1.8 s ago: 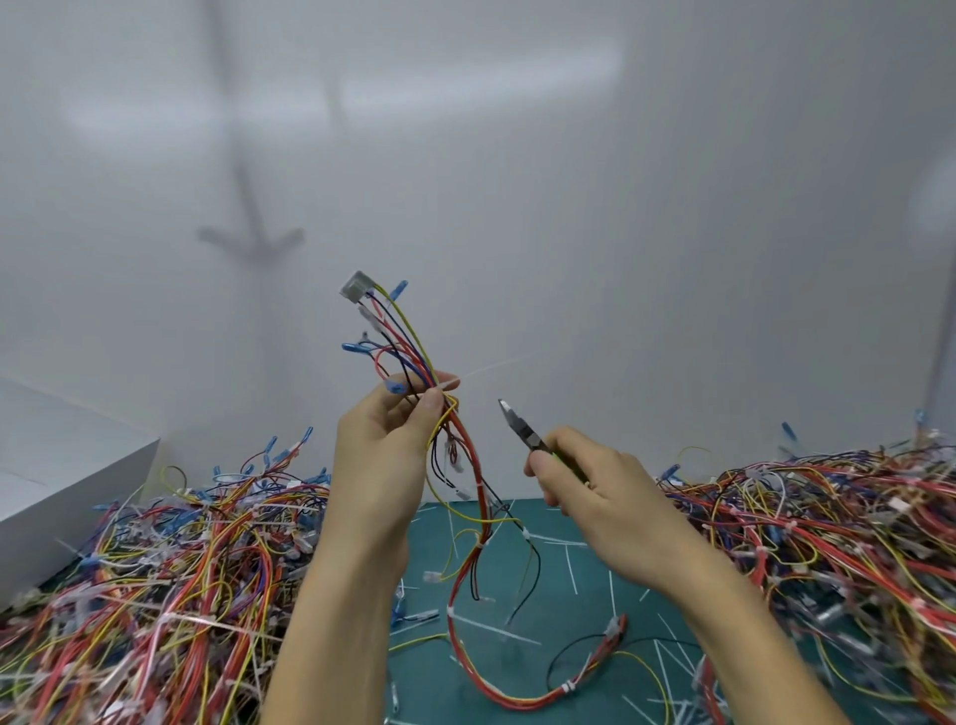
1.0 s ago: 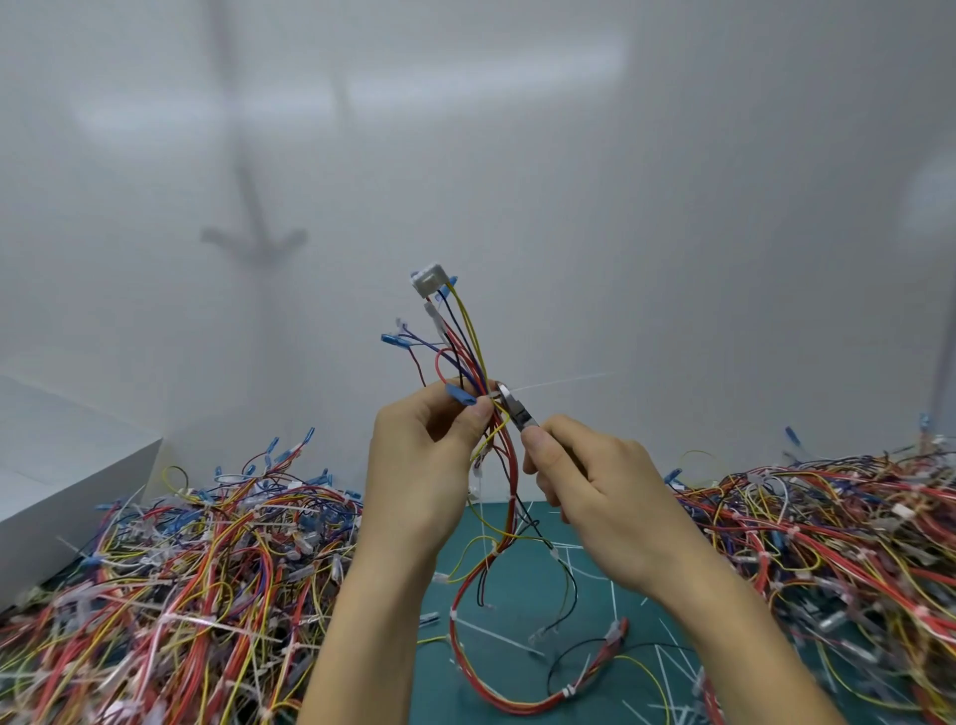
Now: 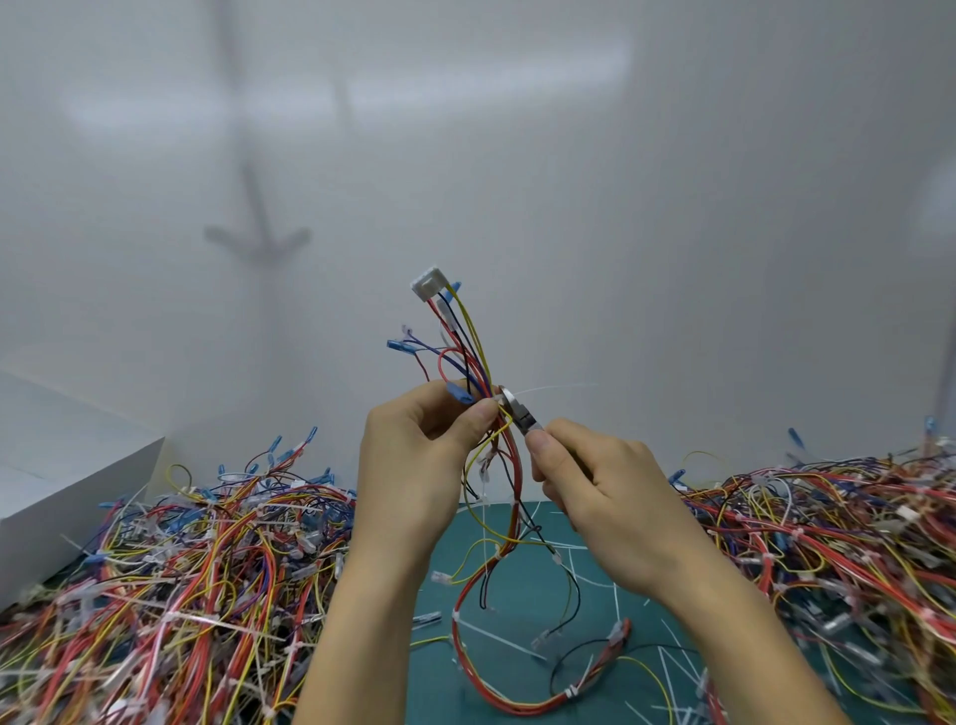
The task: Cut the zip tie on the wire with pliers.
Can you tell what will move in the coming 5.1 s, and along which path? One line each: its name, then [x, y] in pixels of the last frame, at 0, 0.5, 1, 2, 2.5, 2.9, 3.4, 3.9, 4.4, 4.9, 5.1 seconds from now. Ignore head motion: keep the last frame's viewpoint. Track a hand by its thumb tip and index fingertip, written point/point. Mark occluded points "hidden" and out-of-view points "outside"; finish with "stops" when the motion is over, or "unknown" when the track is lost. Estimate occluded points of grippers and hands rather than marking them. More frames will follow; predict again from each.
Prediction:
green-handled cutting pliers: [530, 426] [531, 426] [531, 425] [564, 440] [613, 399] [637, 394] [674, 368] [579, 420] [584, 426] [552, 465] [553, 463]
multicolored wire harness with zip ties: [515, 472] [516, 472] [516, 470] [507, 471] [552, 459] [568, 464] [551, 494] [542, 502] [522, 498] [521, 512] [526, 512]
left hand: [495, 399]/[509, 397] [500, 398]/[513, 394] [497, 399]/[511, 393] [483, 396]/[489, 385] [511, 385]/[498, 360] [540, 434]/[540, 442] [512, 429]/[518, 460] [500, 431]/[511, 469] [470, 417]/[490, 453] [470, 424]/[499, 442] [482, 422]/[505, 440]
right hand: [533, 428]/[544, 484] [531, 427]/[550, 484] [531, 427]/[549, 486] [541, 395]/[536, 453] [550, 419]/[568, 417] [574, 410]/[588, 402] [623, 346]/[627, 368] [531, 403]/[534, 441] [548, 410]/[539, 443] [517, 460]/[543, 459] [516, 460]/[546, 458]

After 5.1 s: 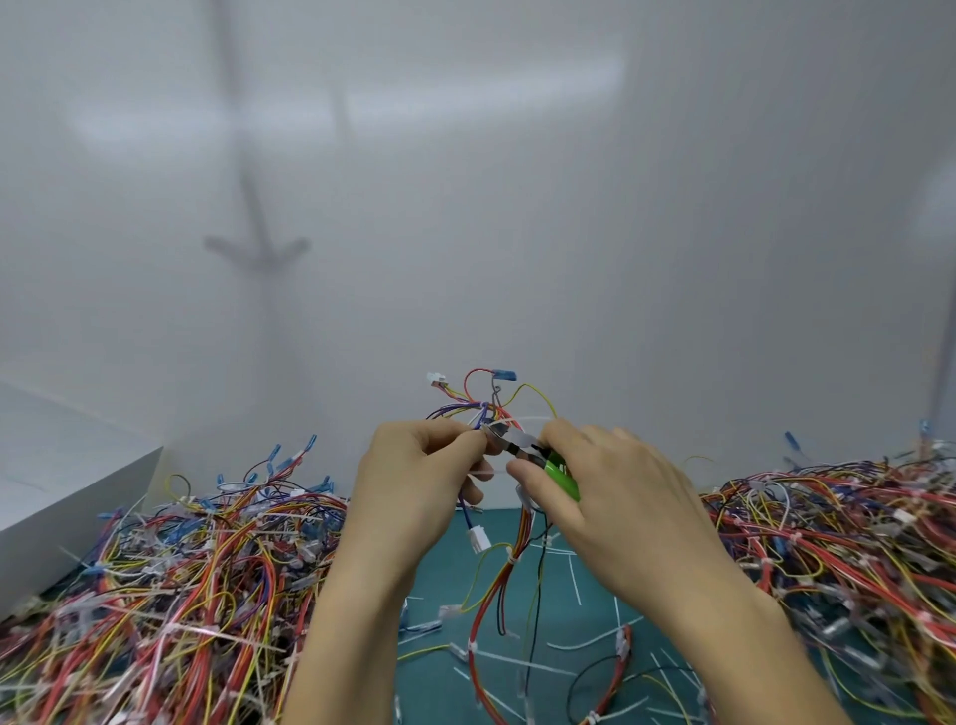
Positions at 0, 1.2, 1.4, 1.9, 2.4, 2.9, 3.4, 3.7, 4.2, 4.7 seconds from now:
green-handled cutting pliers: [553, 471] [563, 470] [564, 470] [564, 471] [564, 471] [566, 472] [591, 444] [594, 426] [581, 444] [571, 518]
multicolored wire harness with zip ties: [526, 520] [532, 521] [533, 521] [533, 521] [533, 522] [535, 521] [528, 500] [528, 499] [530, 504] [520, 502]
left hand: [481, 430]/[504, 448] [492, 431]/[509, 451] [492, 432]/[509, 449] [492, 432]/[511, 450] [492, 432]/[511, 450] [494, 432]/[513, 450] [458, 419]/[482, 420] [462, 411]/[491, 417] [489, 436]/[494, 421] [477, 426]/[485, 408]
right hand: [515, 468]/[545, 466] [522, 469]/[558, 471] [519, 469]/[558, 470] [521, 468]/[559, 475] [521, 469]/[561, 472] [522, 463]/[560, 473] [576, 381]/[560, 446] [523, 444]/[555, 449] [566, 380]/[546, 449] [529, 457]/[541, 533]

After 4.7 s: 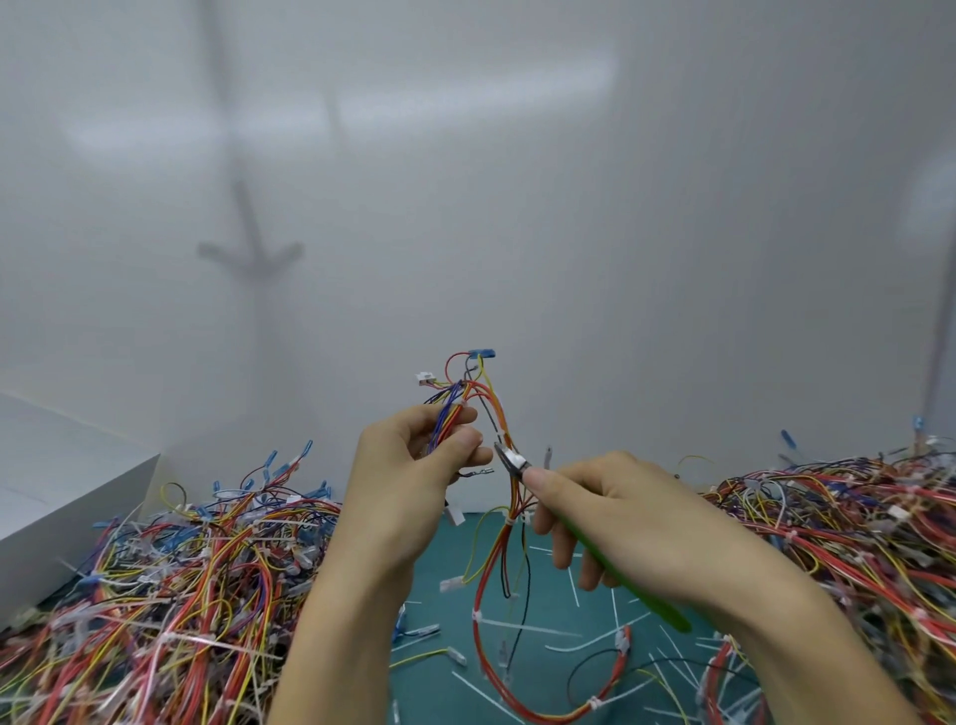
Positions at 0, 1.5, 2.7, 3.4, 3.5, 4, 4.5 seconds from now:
green-handled cutting pliers: [565, 520] [585, 545] [599, 643] [606, 636] [605, 633] [599, 590] [601, 595]
multicolored wire harness with zip ties: [514, 505] [539, 530] [563, 614] [554, 608] [553, 600] [553, 574] [555, 576]
left hand: [470, 430]/[479, 411] [501, 443]/[510, 424] [523, 528]/[528, 502] [515, 507]/[520, 482] [512, 497]/[517, 475] [511, 470]/[515, 444] [509, 472]/[515, 448]
right hand: [522, 460]/[535, 535] [550, 466]/[555, 546] [572, 570]/[574, 649] [555, 544]/[572, 640] [553, 533]/[569, 629] [555, 500]/[564, 592] [558, 503]/[570, 596]

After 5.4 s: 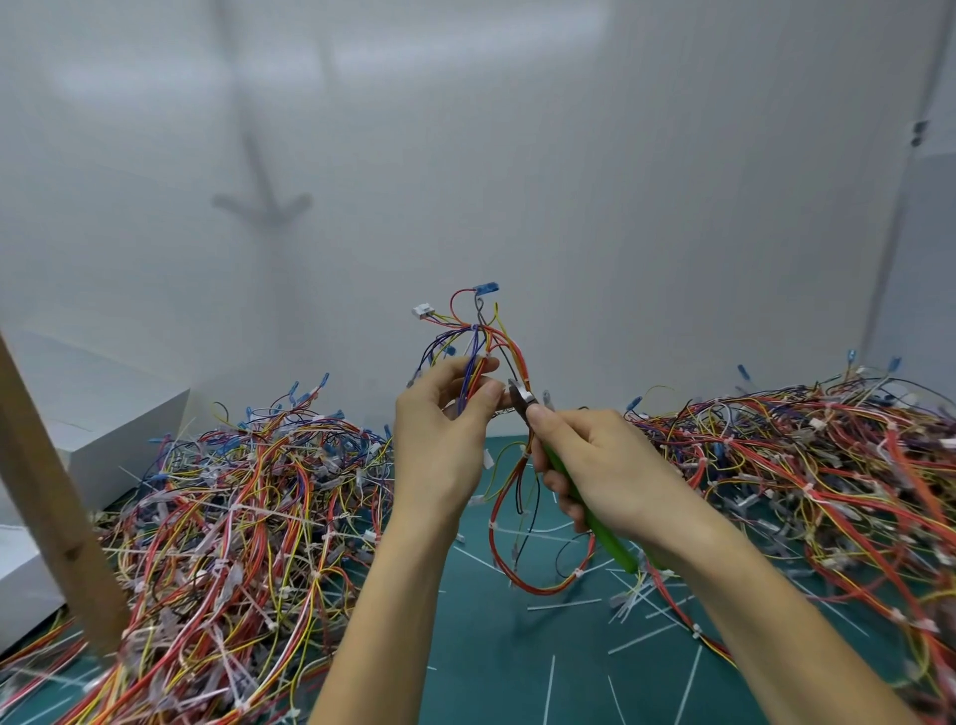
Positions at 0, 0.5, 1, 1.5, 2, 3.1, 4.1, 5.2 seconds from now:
green-handled cutting pliers: [557, 463] [556, 472] [623, 402] [593, 404] [618, 393] [623, 392] [553, 512] [525, 454]
multicolored wire harness with zip ties: [526, 454] [530, 466] [540, 442] [540, 451] [549, 442] [514, 471] [496, 474] [499, 478]
left hand: [494, 381]/[500, 360] [495, 389]/[500, 368] [488, 353]/[517, 377] [479, 397]/[505, 415] [503, 412]/[476, 386] [520, 445]/[518, 433] [493, 432]/[505, 417] [497, 433]/[511, 418]
right hand: [527, 400]/[536, 470] [528, 418]/[539, 483] [560, 426]/[580, 414] [540, 418]/[566, 412] [550, 408]/[580, 393] [564, 387]/[583, 392] [517, 447]/[529, 507] [516, 447]/[551, 494]

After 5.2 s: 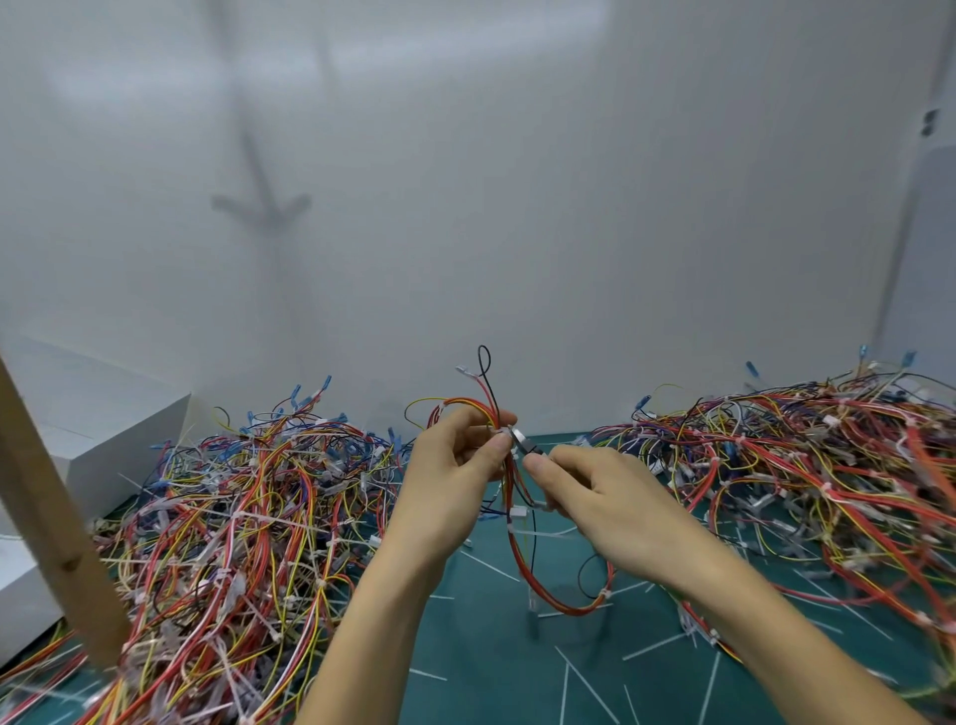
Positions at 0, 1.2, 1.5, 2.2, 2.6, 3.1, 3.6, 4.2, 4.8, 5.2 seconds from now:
green-handled cutting pliers: [535, 456] [534, 451] [534, 451] [533, 452] [536, 452] [595, 438] [588, 422] [595, 402] [581, 406] [564, 427]
multicolored wire harness with zip ties: [508, 481] [505, 477] [504, 478] [503, 478] [505, 479] [508, 469] [513, 454] [526, 459] [511, 450] [501, 447]
left hand: [506, 435]/[520, 420] [507, 426]/[525, 417] [509, 429]/[525, 421] [507, 429]/[525, 422] [509, 431]/[526, 425] [513, 420]/[527, 416] [515, 409]/[534, 409] [546, 411]/[541, 420] [523, 392]/[516, 396] [507, 393]/[507, 398]
right hand: [526, 449]/[562, 497] [524, 445]/[564, 500] [523, 449]/[561, 504] [524, 450]/[556, 510] [527, 448]/[557, 512] [548, 411]/[565, 461] [530, 439]/[556, 433] [553, 416]/[565, 412] [541, 415]/[553, 417] [522, 407]/[541, 453]

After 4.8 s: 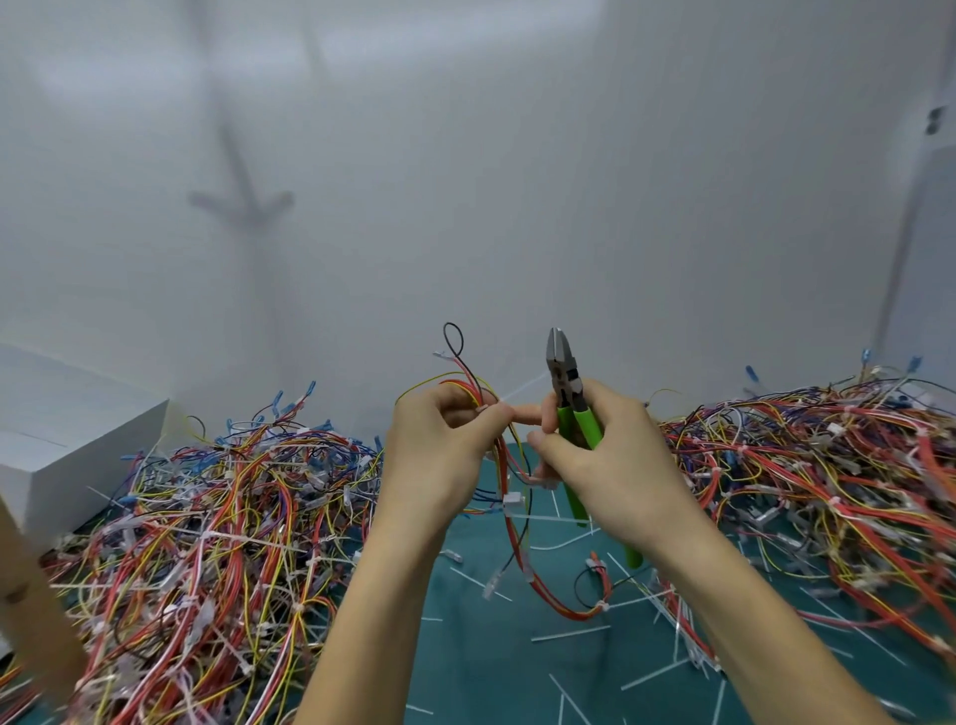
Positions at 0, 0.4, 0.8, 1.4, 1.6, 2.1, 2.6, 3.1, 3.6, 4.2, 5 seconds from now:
green-handled cutting pliers: [577, 419] [558, 441] [532, 421] [533, 419] [532, 419] [531, 418] [532, 420] [531, 419] [568, 434] [583, 425] [615, 402]
multicolored wire harness with zip ties: [502, 466] [491, 463] [496, 463] [497, 464] [497, 464] [496, 465] [496, 466] [495, 464] [495, 464] [502, 469] [554, 437]
right hand: [535, 428]/[547, 431] [513, 420]/[535, 468] [520, 416]/[539, 472] [517, 416]/[553, 479] [517, 414]/[555, 478] [517, 414]/[553, 481] [516, 413]/[547, 482] [514, 415]/[548, 483] [541, 385]/[548, 456] [528, 422]/[538, 427] [551, 399]/[561, 402]

